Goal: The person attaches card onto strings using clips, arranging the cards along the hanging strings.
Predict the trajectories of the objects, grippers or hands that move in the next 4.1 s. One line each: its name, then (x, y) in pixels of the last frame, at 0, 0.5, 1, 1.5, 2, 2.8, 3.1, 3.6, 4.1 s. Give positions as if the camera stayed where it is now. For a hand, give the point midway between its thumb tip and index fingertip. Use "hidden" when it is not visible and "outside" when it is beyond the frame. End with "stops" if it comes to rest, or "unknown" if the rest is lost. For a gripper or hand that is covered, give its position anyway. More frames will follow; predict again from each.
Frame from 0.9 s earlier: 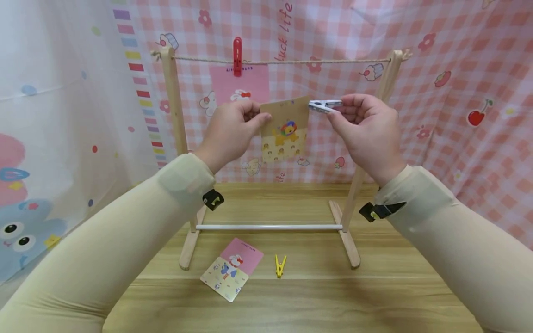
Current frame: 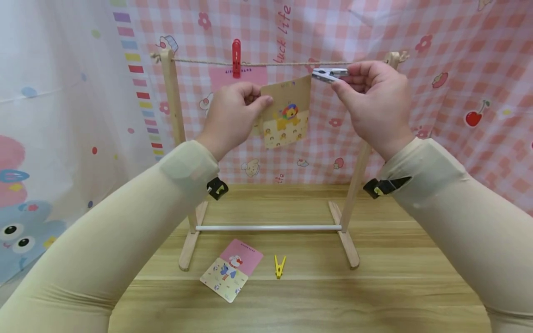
brown and yellow lion card: (286, 113) (285, 107) stops
gray clothespin: (329, 74) (326, 65) (320, 60) (316, 57) (308, 61) (301, 65) (301, 68) stops
left hand: (269, 105) (269, 100) (270, 94) (271, 92) stops
right hand: (333, 83) (333, 72) (327, 65) (322, 60) (314, 62) (306, 64) (303, 65) stops

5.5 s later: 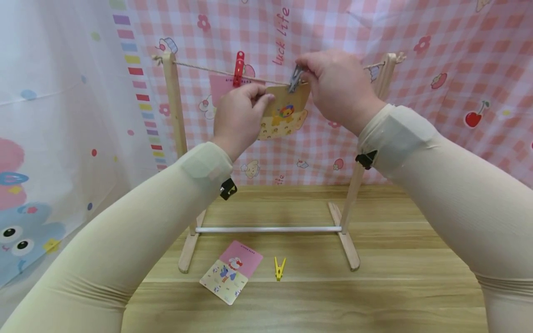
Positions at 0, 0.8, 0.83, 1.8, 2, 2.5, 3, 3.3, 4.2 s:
gray clothespin: (296, 79) (296, 79) (296, 79) (296, 73) (296, 71) (297, 64) stops
left hand: (273, 100) (272, 101) (272, 101) (267, 97) (266, 98) (264, 98) (263, 107) (260, 120) (251, 157)
right hand: (296, 74) (295, 75) (295, 75) (294, 67) (295, 66) (296, 63) (299, 67) (309, 87) (312, 146)

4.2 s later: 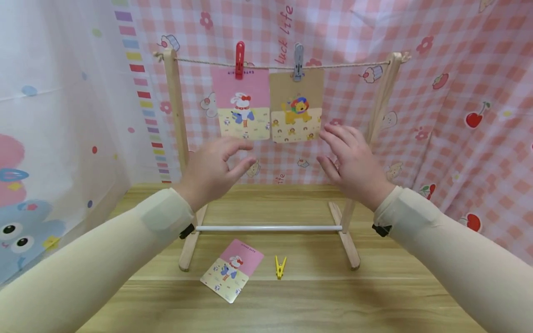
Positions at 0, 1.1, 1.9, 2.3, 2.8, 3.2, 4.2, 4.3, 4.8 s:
left hand: (254, 155) (250, 191) (247, 218) (246, 236) (245, 256) (240, 263) stops
right hand: (316, 145) (302, 186) (288, 216) (282, 236) (278, 250) (279, 254) (280, 259) stops

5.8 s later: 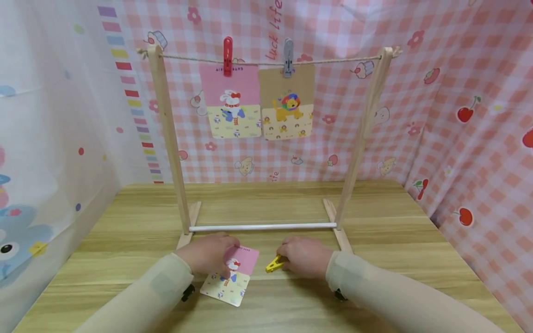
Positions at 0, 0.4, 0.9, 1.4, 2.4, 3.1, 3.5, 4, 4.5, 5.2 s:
pink and yellow rabbit card: (230, 275) (230, 274) (231, 275) (231, 275) (236, 270) (236, 263) (240, 258) (244, 250) (247, 240) (251, 235)
yellow clothespin: (276, 265) (276, 264) (277, 264) (277, 263) (278, 255) (276, 243) (277, 237) (280, 229) (284, 223) (286, 221)
left hand: (236, 259) (235, 256) (235, 255) (231, 255) (234, 248) (238, 231) (238, 230) (239, 226) (241, 220) (244, 216)
right hand: (280, 259) (280, 258) (281, 258) (281, 257) (281, 248) (277, 239) (278, 234) (281, 227) (285, 220) (288, 217)

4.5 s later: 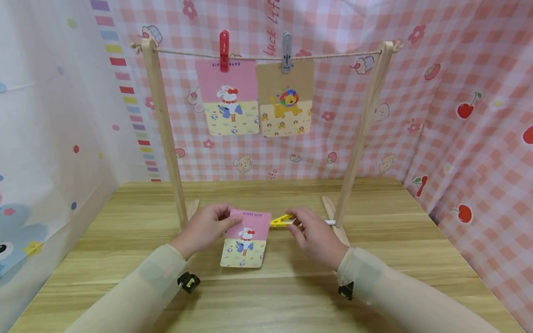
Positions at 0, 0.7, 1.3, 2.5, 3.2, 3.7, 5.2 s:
pink and yellow rabbit card: (246, 239) (249, 234) (253, 230) (268, 208) (277, 191) (283, 176) (311, 136)
yellow clothespin: (282, 221) (285, 219) (288, 216) (304, 195) (315, 179) (326, 159) (355, 101)
left hand: (239, 218) (242, 215) (247, 211) (263, 192) (271, 175) (274, 162) (303, 124)
right hand: (283, 218) (286, 215) (290, 212) (305, 194) (317, 179) (328, 159) (357, 103)

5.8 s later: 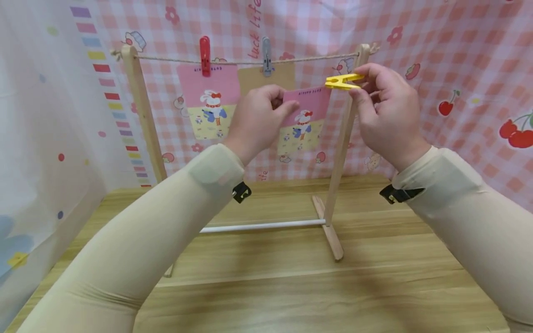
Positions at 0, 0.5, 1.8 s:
pink and yellow rabbit card: (303, 122) (312, 112) (316, 94)
yellow clothespin: (343, 81) (348, 74) (337, 52)
left hand: (294, 110) (301, 102) (302, 83)
right hand: (346, 84) (351, 76) (338, 49)

